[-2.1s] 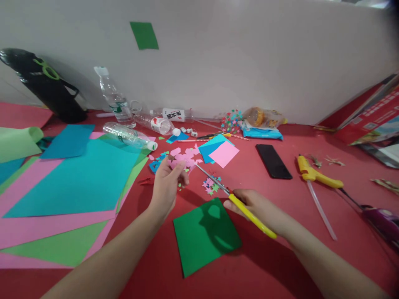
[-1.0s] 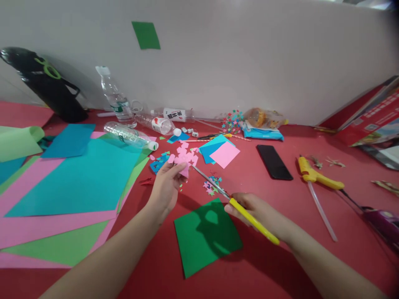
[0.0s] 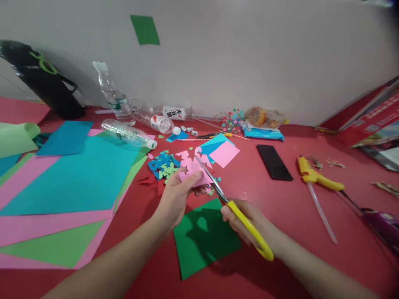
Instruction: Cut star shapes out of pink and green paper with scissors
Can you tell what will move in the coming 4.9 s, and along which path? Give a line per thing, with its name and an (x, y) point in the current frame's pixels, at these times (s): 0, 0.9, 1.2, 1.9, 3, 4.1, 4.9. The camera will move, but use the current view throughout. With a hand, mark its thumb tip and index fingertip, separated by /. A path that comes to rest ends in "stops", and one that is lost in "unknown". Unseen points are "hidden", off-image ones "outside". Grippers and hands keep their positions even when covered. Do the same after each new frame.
small pink paper piece: (195, 169) (189, 160) (184, 161) (183, 163) (182, 164) (185, 165) (185, 167)
left hand: (203, 171)/(200, 176) (194, 165)/(191, 170) (192, 164)/(187, 174) (192, 165)/(186, 173) (191, 165)/(185, 176) (188, 164)/(181, 170) (190, 166)/(186, 165)
right hand: (221, 206)/(228, 222) (216, 206)/(233, 220) (218, 208)/(233, 219) (217, 208)/(230, 222) (216, 207)/(229, 222) (220, 206)/(232, 219) (222, 207)/(238, 219)

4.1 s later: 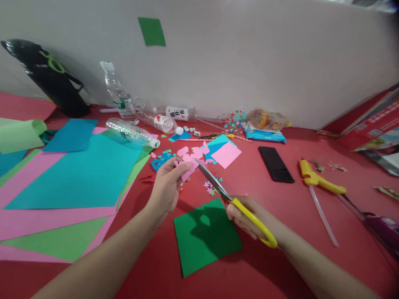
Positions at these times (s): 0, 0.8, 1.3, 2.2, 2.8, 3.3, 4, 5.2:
small pink paper piece: (188, 164) (189, 166) (189, 165) (196, 164) (197, 164) (193, 165) (187, 159) (182, 158)
left hand: (192, 163)/(184, 169) (194, 165)/(190, 165) (194, 165)/(188, 168) (200, 167)/(196, 173) (199, 167)/(197, 173) (196, 164)/(190, 172) (194, 162)/(187, 170) (192, 162)/(190, 165)
right hand: (222, 206)/(233, 219) (224, 206)/(240, 219) (222, 207)/(236, 220) (218, 206)/(225, 224) (216, 207)/(230, 221) (223, 207)/(234, 220) (218, 205)/(235, 216) (218, 207)/(232, 221)

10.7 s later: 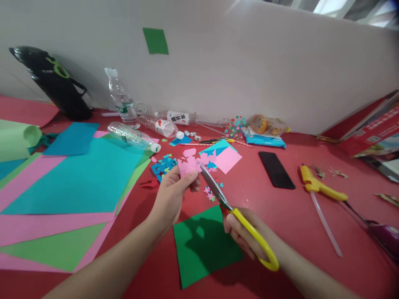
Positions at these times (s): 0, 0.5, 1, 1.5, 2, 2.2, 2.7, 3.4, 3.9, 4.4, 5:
small pink paper piece: (189, 167) (190, 167) (189, 167) (188, 161) (187, 155) (185, 156) (191, 159) (193, 159) stops
left hand: (197, 171)/(197, 176) (199, 172)/(198, 178) (198, 172)/(196, 178) (197, 168)/(198, 176) (190, 167)/(187, 175) (188, 167)/(184, 174) (193, 171)/(192, 179) (192, 171)/(191, 178) (193, 170)/(191, 178) (191, 168)/(189, 178) (191, 169)/(188, 177)
right hand: (218, 213)/(225, 231) (221, 215)/(240, 229) (222, 212)/(236, 227) (220, 213)/(233, 228) (218, 217)/(234, 228) (220, 220)/(238, 231) (223, 217)/(239, 230) (223, 221)/(237, 232) (224, 217)/(238, 231) (222, 215)/(235, 230) (217, 215)/(235, 229)

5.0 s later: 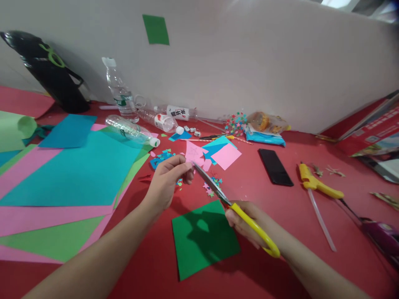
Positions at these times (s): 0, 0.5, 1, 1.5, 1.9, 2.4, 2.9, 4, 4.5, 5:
small pink paper piece: (195, 154) (194, 156) (192, 152) (191, 153) (192, 155) (191, 155) (196, 153) (200, 161) stops
left hand: (191, 164)/(188, 171) (188, 163)/(187, 170) (194, 163)/(191, 171) (196, 164)/(195, 172) (197, 165)/(197, 173) (196, 165)/(195, 174) (188, 159)/(187, 165) (191, 164)/(188, 174) (191, 164)/(189, 173) (190, 162)/(190, 170)
right hand: (216, 210)/(233, 224) (222, 211)/(232, 225) (217, 212)/(224, 227) (218, 209)/(225, 228) (219, 208)/(227, 227) (215, 209)/(231, 226) (221, 213)/(231, 225) (225, 213)/(233, 229) (220, 211)/(232, 226) (222, 210)/(234, 227)

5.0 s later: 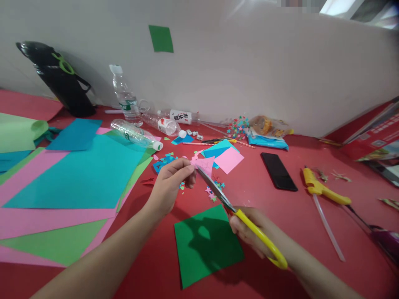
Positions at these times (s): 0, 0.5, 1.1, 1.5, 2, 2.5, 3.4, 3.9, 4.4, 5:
left hand: (193, 166)/(193, 174) (193, 167)/(193, 174) (194, 168)/(192, 176) (192, 165)/(191, 171) (190, 167)/(187, 177) (191, 167)/(189, 176) (197, 169)/(194, 178) (196, 169)/(193, 183) stops

